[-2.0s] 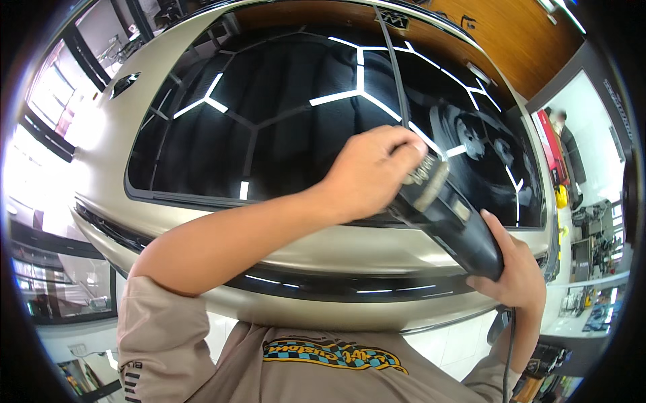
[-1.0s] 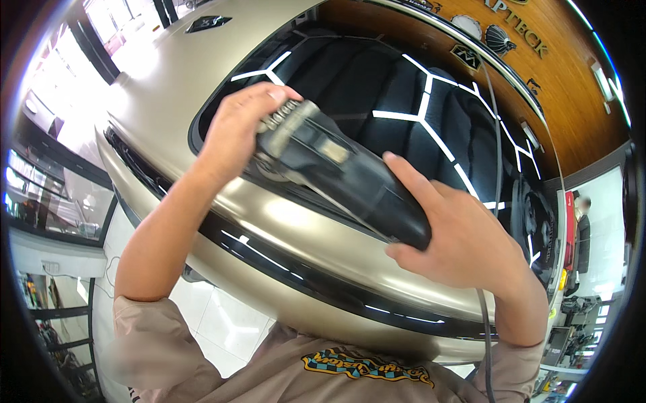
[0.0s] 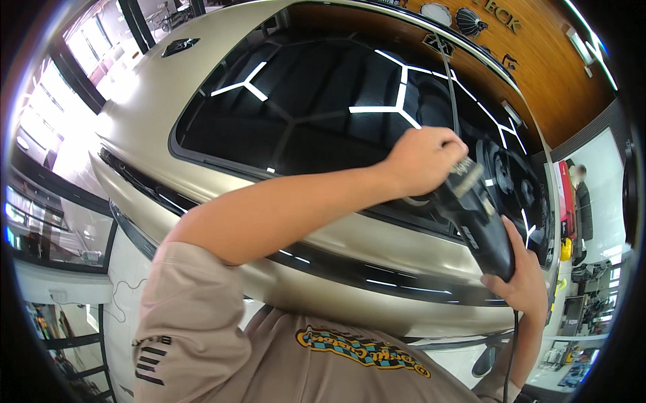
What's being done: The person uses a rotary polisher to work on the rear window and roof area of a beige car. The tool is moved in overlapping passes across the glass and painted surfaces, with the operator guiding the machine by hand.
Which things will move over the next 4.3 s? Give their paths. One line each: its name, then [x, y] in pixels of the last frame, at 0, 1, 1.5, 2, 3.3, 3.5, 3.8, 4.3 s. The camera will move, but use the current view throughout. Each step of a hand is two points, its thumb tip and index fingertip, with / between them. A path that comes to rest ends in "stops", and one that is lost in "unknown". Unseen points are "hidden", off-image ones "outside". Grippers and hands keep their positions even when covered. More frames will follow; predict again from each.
black corded Rupes polisher: [472, 212] [229, 97] [412, 124] [482, 150] [453, 104] [486, 123] [392, 64] [306, 41]
left hand: [461, 150]/[457, 153] [190, 63]/[202, 65] [381, 72]/[389, 75] [463, 102]/[471, 100] [438, 53]/[438, 59] [492, 83]/[473, 82] [383, 32]/[372, 32] [291, 10]/[293, 14]
right hand: [487, 284]/[505, 215] [261, 122]/[259, 79] [448, 191]/[452, 126] [500, 212]/[511, 154] [470, 152]/[479, 110] [499, 167]/[508, 126] [414, 101]/[417, 62] [321, 65]/[328, 35]

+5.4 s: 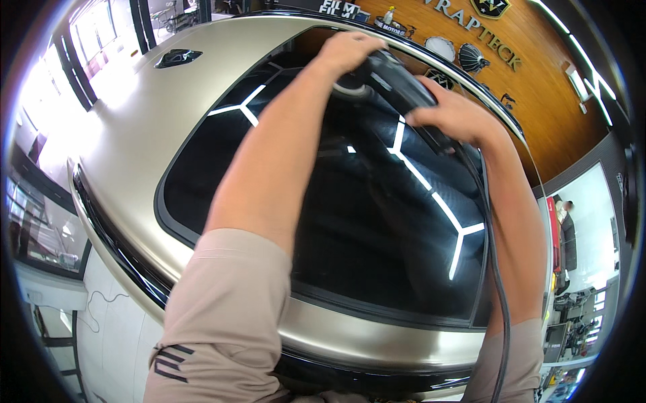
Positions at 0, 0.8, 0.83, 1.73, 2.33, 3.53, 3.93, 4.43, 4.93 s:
black corded Rupes polisher: [396, 86] [245, 210] [250, 204] [363, 235] [419, 163] [487, 293] [503, 162] [510, 312] [519, 339]
left hand: [380, 44]/[375, 45] [179, 150]/[178, 143] [189, 139]/[190, 133] [313, 176]/[297, 152] [408, 109]/[380, 97] [483, 281]/[474, 227] [504, 126]/[490, 120] [513, 288]/[515, 255] [528, 312]/[535, 289]
right hand: [412, 121]/[413, 83] [318, 273]/[300, 187] [322, 262]/[304, 176] [423, 289]/[406, 206] [459, 224]/[454, 155] [498, 337]/[507, 274] [517, 210]/[523, 169] [504, 360]/[527, 308] [502, 384]/[529, 342]

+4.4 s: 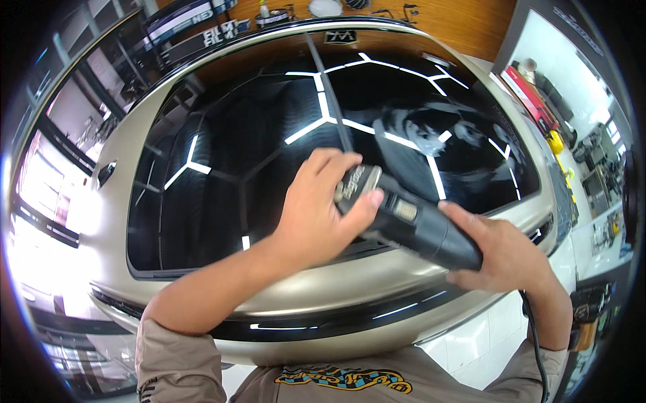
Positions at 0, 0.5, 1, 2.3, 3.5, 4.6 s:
black corded Rupes polisher: [406, 220] [467, 240] [531, 202] [534, 141] [517, 149] [524, 161]
left hand: [375, 194]/[359, 158] [454, 204]/[449, 171] [469, 271]/[481, 225] [397, 331]/[432, 309] [390, 329]/[423, 307] [416, 321]/[445, 303]
right hand: [456, 275]/[444, 200] [486, 301]/[497, 235] [526, 259]/[550, 211] [532, 164]/[545, 141] [520, 193]/[533, 150] [524, 209]/[542, 166]

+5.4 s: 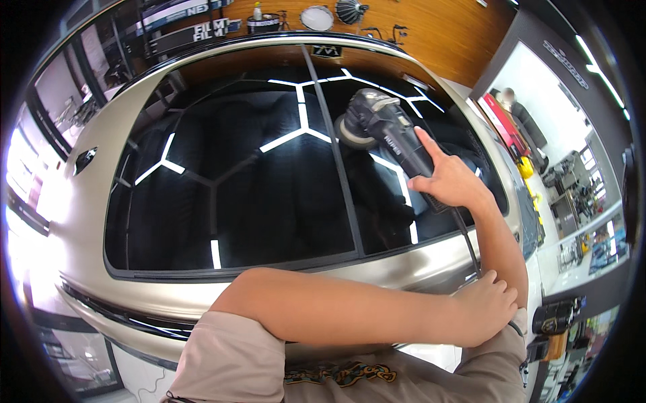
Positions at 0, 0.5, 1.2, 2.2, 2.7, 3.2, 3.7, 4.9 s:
black corded Rupes polisher: [394, 133] [381, 125] [380, 124] [386, 123] [386, 123] [389, 123] stops
left hand: [490, 325]/[493, 315] outside [387, 320]/[416, 305] [388, 321]/[418, 305] [385, 320]/[414, 305] [380, 319]/[411, 303] [376, 318]/[406, 303] [341, 315]/[374, 302]
right hand: [415, 188]/[422, 131] [403, 177]/[411, 121] [395, 168]/[399, 114] [401, 168]/[408, 117] [402, 167]/[410, 115] [403, 167]/[412, 117] [402, 167]/[412, 119] [399, 163]/[414, 120]

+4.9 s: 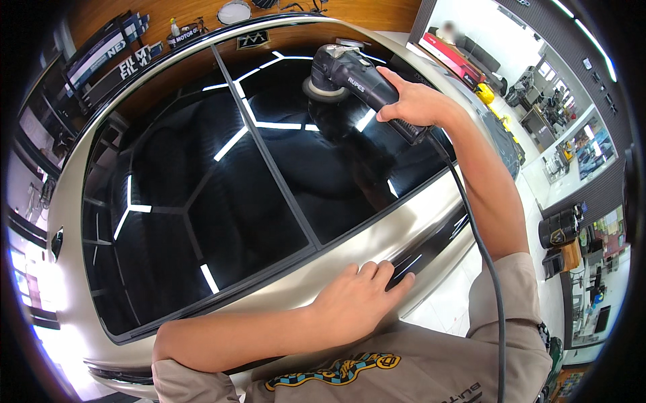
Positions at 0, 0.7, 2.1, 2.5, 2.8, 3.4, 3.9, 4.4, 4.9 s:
black corded Rupes polisher: [360, 79] [371, 80] [422, 71] [435, 73] [439, 74] [444, 75] [445, 74] [437, 74] [434, 73]
left hand: [379, 301]/[408, 274] [363, 296]/[390, 273] [391, 254]/[409, 232] [402, 251]/[423, 232] [403, 255]/[425, 234] [403, 254]/[426, 233] [404, 258]/[428, 235] [399, 257]/[421, 238] [400, 256]/[423, 236]
right hand: [382, 117]/[381, 68] [387, 110]/[390, 68] [428, 87]/[431, 68] [439, 86]/[444, 69] [443, 87]/[447, 70] [448, 90]/[451, 75] [448, 90]/[451, 71] [442, 89]/[445, 69] [439, 90]/[444, 68]

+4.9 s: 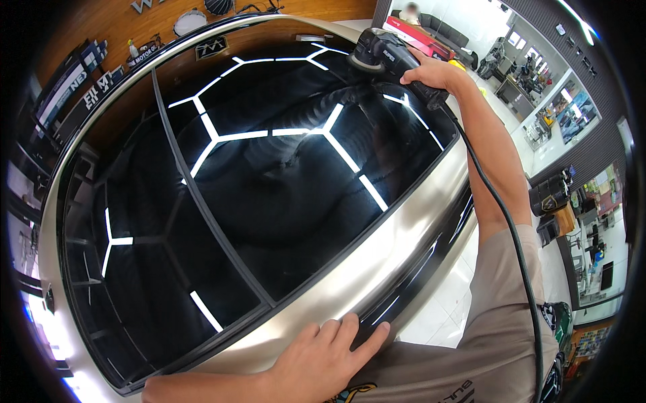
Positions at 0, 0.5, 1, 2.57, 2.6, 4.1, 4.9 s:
black corded Rupes polisher: [394, 58] [388, 58] [381, 59] [276, 92] [273, 92] [281, 114] [351, 113]
left hand: [351, 353]/[382, 325] [352, 359]/[382, 330] [363, 363]/[394, 334] [233, 49]/[230, 48] [230, 51]/[228, 49] [220, 65]/[215, 63] [286, 48]/[280, 51]
right hand: [403, 81]/[407, 50] [401, 86]/[405, 49] [400, 93]/[399, 47] [331, 144]/[302, 59] [330, 145]/[300, 61] [367, 168]/[322, 83] [424, 175]/[389, 82]

